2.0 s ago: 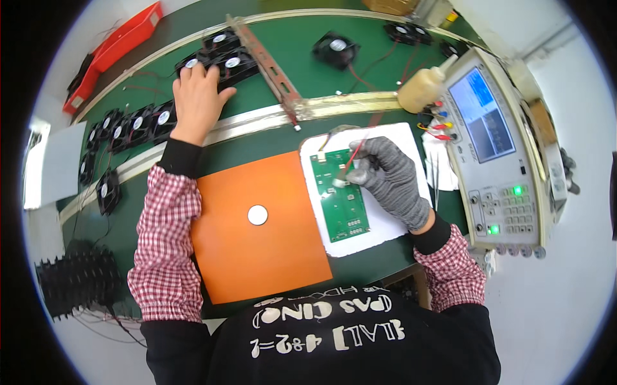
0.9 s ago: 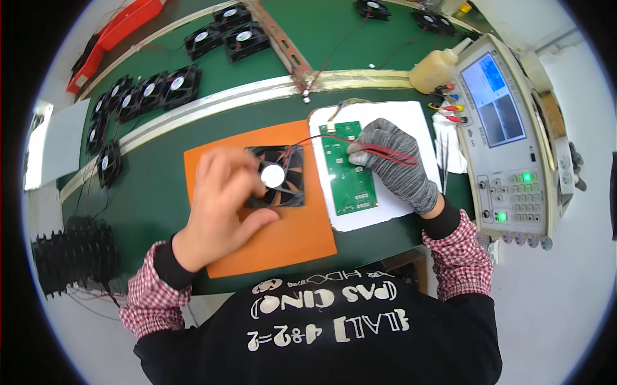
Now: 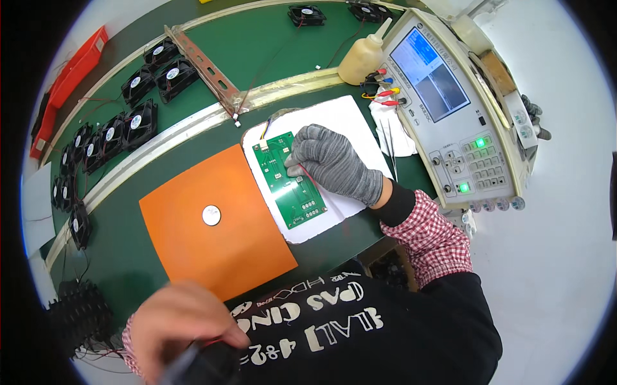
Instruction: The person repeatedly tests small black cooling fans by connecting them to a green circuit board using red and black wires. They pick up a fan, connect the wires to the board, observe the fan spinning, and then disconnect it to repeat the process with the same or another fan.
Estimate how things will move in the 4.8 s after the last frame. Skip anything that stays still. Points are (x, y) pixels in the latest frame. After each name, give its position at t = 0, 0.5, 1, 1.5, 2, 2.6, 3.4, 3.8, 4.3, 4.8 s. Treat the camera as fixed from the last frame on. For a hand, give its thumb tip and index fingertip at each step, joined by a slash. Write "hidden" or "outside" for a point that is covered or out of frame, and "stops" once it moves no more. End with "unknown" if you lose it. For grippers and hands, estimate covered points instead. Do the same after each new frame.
small black cooling fan: (201, 366) (198, 300) (298, 5) stops
small black cooling fan: (175, 78) (175, 78) (175, 78) (271, 154) (174, 199) (215, 234) (199, 288) (296, 8) stops
small black cooling fan: (140, 124) (140, 124) (140, 124) (140, 124) (140, 124) (140, 124) (140, 124) (185, 97) (141, 183) (204, 211)
left hand: (184, 364)/(210, 323) (213, 293)/(160, 255) (258, 91)/(262, 93) (269, 202)/(271, 191) (160, 181)/(159, 170) (229, 247)/(226, 217) (220, 227)/(140, 152) (204, 119)/(196, 69) (143, 205)/(157, 178) (189, 210)/(183, 167)
right hand: (293, 172)/(294, 165) (288, 174)/(292, 166) (297, 156)/(298, 148) (289, 209)/(272, 170) (304, 175)/(293, 164) (298, 172)/(291, 163) (300, 169)/(292, 166) (304, 153)/(310, 132) (322, 161)/(308, 157) (298, 171)/(299, 160)

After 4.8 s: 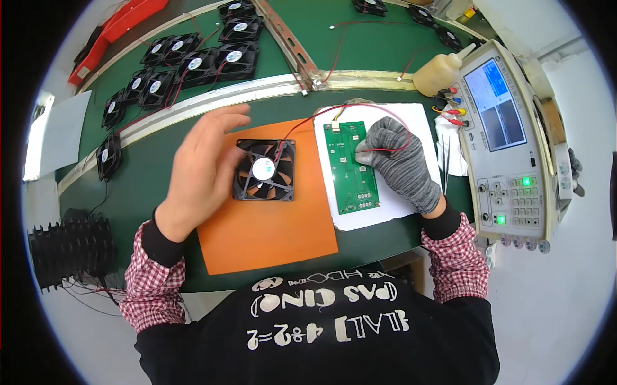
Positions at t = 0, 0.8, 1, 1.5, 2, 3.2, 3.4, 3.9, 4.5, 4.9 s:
small black cooling fan: (264, 170) (217, 336) (288, 330) (391, 12) stops
small black cooling fan: (235, 60) (235, 60) (235, 60) (257, 55) (258, 58) (273, 182) (274, 188) (223, 305) (399, 14) (399, 14)
small black cooling fan: (198, 66) (198, 66) (198, 66) (198, 66) (198, 66) (198, 66) (198, 66) (198, 66) (263, 54) (316, 53)
left hand: (243, 166)/(252, 121) (192, 314)/(235, 277) (181, 275)/(123, 278) (257, 78)/(252, 63) (271, 76)/(260, 77) (283, 220)/(284, 144) (282, 214)/(283, 161) (210, 303)/(206, 254) (269, 71)/(260, 63) (286, 108)/(275, 104)
right hand: (358, 159)/(362, 149) (354, 162)/(364, 155) (353, 165)/(359, 156) (357, 149)/(360, 138) (363, 167)/(361, 137) (360, 159)/(357, 149) (359, 159)/(357, 151) (354, 163)/(354, 153) (369, 143)/(372, 128) (354, 270)/(340, 256)

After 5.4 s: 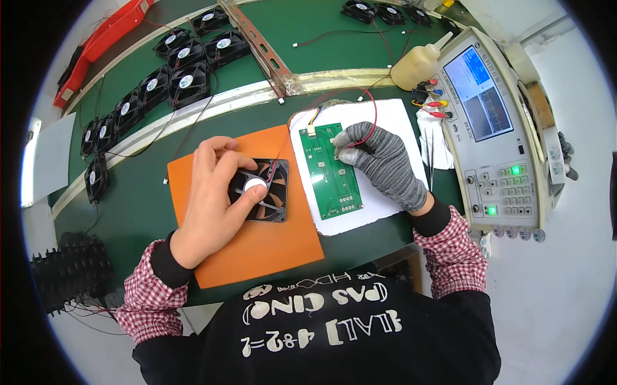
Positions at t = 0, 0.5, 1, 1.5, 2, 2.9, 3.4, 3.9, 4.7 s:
small black cooling fan: (257, 190) (259, 188) (265, 236) (226, 297) (357, 7) stops
small black cooling fan: (189, 84) (189, 84) (189, 84) (189, 84) (177, 83) (256, 192) (256, 196) (139, 278) (358, 4)
small black cooling fan: (227, 47) (227, 47) (227, 47) (227, 47) (227, 47) (227, 47) (227, 47) (227, 47) (232, 61)
left hand: (257, 191)/(245, 161) (269, 227)/(271, 148) (267, 251)/(256, 204) (242, 297)/(214, 238) (191, 90)/(183, 84) (221, 206)/(221, 202) (269, 224)/(261, 154) (140, 247)/(217, 259) (245, 74)/(242, 37)
right hand: (343, 156)/(338, 146) (337, 161)/(334, 151) (334, 167)/(340, 157) (333, 168)/(338, 157) (339, 152)/(347, 121) (345, 154)/(342, 146) (340, 163)/(332, 159) (336, 163)/(333, 158) (336, 155)/(338, 118)

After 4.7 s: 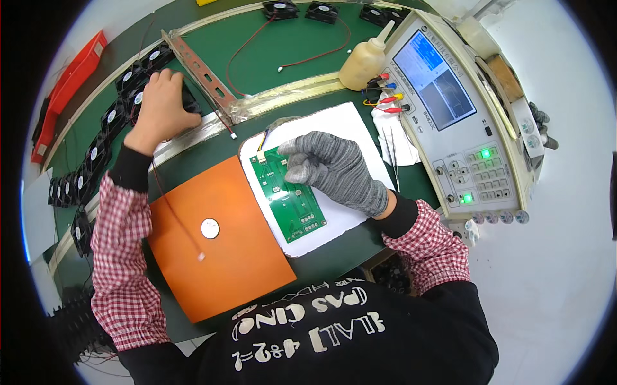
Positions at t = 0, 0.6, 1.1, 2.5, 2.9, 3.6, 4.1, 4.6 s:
small black cooling fan: (178, 99) (63, 186) (211, 223) (265, 16) (265, 16) hidden hidden hidden
small black cooling fan: (140, 100) (140, 100) (140, 100) (176, 93) (108, 160) (225, 230) (222, 259) (163, 374)
left hand: (192, 111)/(181, 74) (54, 168)/(56, 158) (238, 246)/(212, 190) (177, 109)/(167, 69) (118, 163)/(57, 155) (209, 220)/(198, 189) (243, 273)/(206, 226) (184, 344)/(195, 328)
right hand: (289, 178)/(285, 139) (316, 262)/(305, 254) (300, 179)/(286, 173) (296, 175)/(293, 147) (310, 295)/(299, 289) (299, 177)/(286, 168) (299, 181)/(288, 175) (295, 184)/(290, 177)

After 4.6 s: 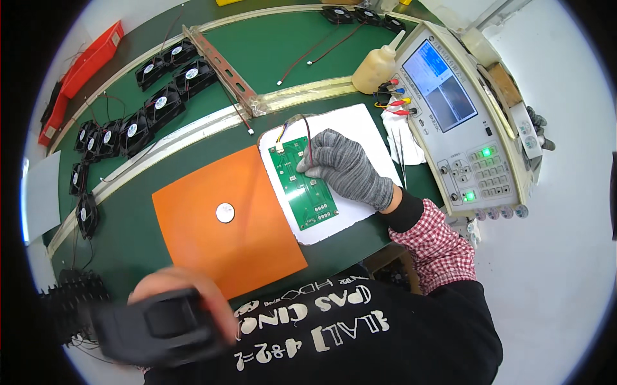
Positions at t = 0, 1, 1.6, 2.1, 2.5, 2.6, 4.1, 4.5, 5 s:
small black cooling fan: (159, 327) (303, 16) (303, 16) (303, 16) (303, 16) (303, 16) hidden hidden hidden
small black cooling fan: (194, 77) (257, 206) (226, 210) (235, 232) (140, 329) (172, 322) hidden hidden hidden
small black cooling fan: (164, 106) (164, 106) (164, 106) (164, 106) (164, 106) (164, 106) (220, 213) (225, 217) (171, 324)
left hand: (186, 310)/(200, 297) (265, 207)/(210, 122) (228, 208)/(213, 175) (245, 253)/(224, 211) (148, 341)/(198, 325) (179, 299)/(180, 278) (202, 215)/(229, 196) (242, 246)/(227, 182) (120, 270)/(208, 319)
right hand: (307, 175)/(303, 169) (317, 261)/(294, 238) (309, 170)/(302, 162) (311, 175)/(302, 169) (306, 174)/(301, 168) (305, 175)/(303, 170) (307, 172)/(305, 162) (307, 178)/(304, 167) (306, 180)/(305, 172)

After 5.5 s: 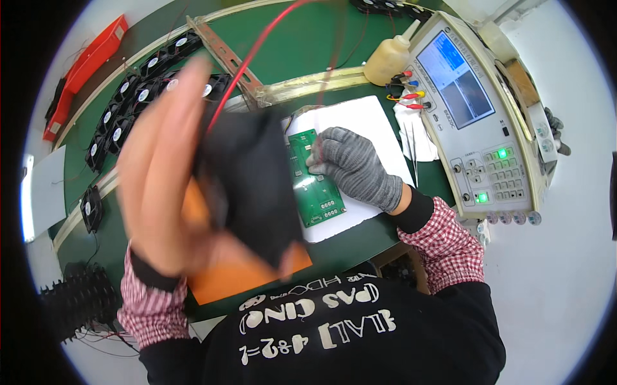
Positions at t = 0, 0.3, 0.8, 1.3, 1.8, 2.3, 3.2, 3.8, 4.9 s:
small black cooling fan: (246, 183) (321, 9) stops
small black cooling fan: (212, 90) (203, 92) (116, 127) (235, 199) (179, 316) (159, 301) (308, 2) stops
small black cooling fan: (187, 76) (187, 76) (187, 76) (187, 76) (187, 76) (187, 76) (299, 217) (225, 199) (166, 317)
left hand: (256, 188)/(194, 93) (217, 105)/(207, 94) (127, 165)/(124, 166) (248, 234)/(228, 185) (209, 291)/(190, 259) (169, 252)/(146, 234) (281, 224)/(319, 201) (206, 207)/(234, 188) (165, 292)/(196, 254)
right hand: (311, 170)/(315, 159) (317, 152)/(325, 132) (334, 148)/(323, 135) (318, 166)/(316, 155) (314, 171)/(312, 161) (312, 170)/(314, 162) (307, 180)/(292, 141) (316, 161)/(316, 153) (317, 168)/(318, 159)

